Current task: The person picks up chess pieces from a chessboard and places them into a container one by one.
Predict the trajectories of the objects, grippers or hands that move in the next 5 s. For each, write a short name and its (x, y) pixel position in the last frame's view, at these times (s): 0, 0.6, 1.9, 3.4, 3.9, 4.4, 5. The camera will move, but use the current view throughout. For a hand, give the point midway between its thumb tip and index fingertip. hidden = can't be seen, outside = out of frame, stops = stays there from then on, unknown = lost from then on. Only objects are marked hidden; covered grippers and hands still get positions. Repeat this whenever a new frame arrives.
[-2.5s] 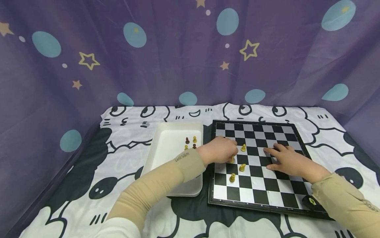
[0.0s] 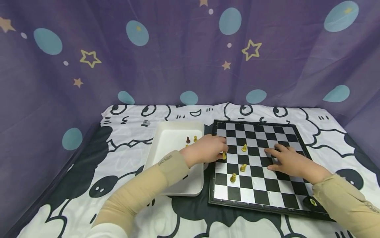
yellow chess pawn: (224, 156) (215, 156) (187, 141) (181, 140) stops
left hand: (219, 157) (210, 157) (182, 142) (177, 141) (176, 140) (176, 138) (179, 138)

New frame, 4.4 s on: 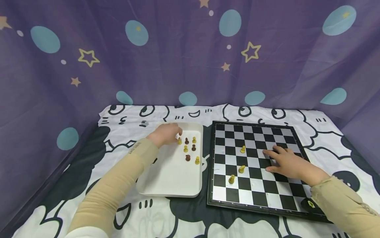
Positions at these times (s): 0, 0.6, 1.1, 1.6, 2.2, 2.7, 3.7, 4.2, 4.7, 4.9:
left hand: (175, 139) (178, 138) (184, 139) (190, 141) (204, 150) (213, 156) (224, 175) (227, 179) stops

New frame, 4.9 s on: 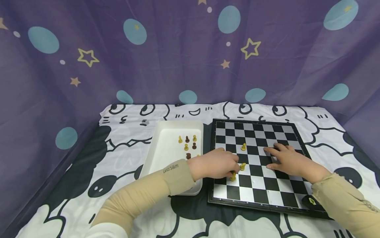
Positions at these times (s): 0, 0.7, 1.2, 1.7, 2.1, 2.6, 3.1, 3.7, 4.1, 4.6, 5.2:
yellow chess pawn: (233, 177) (234, 174) (230, 173) (223, 169) (216, 167) (207, 164) (202, 159) (186, 150) (181, 148) stops
left hand: (229, 177) (230, 175) (226, 173) (218, 170) (211, 167) (202, 165) (195, 159) (180, 151) (175, 148) stops

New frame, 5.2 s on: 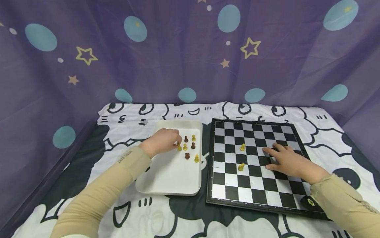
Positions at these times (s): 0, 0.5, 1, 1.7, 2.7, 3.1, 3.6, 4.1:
left hand: (174, 147) (174, 146) (174, 145) (175, 142) (196, 141) (207, 140) (222, 139) (232, 141)

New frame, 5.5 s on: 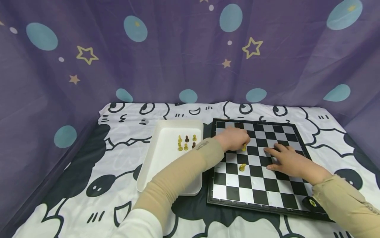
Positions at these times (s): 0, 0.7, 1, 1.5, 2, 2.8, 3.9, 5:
yellow chess pawn: (244, 147) (244, 147) (244, 147) (244, 147) (243, 145) (235, 151) (178, 134) (175, 138)
left hand: (239, 148) (238, 147) (238, 147) (237, 146) (238, 145) (230, 151) (174, 135) (170, 137)

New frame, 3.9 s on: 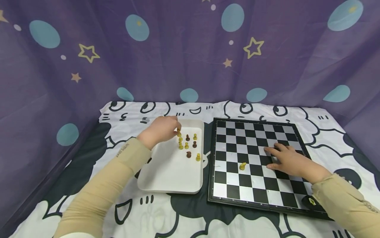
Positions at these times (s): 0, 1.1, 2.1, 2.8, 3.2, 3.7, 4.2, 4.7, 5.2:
left hand: (175, 134) (171, 136) (170, 137) (170, 133) (180, 130) (202, 138) (225, 151) (238, 161) (239, 165)

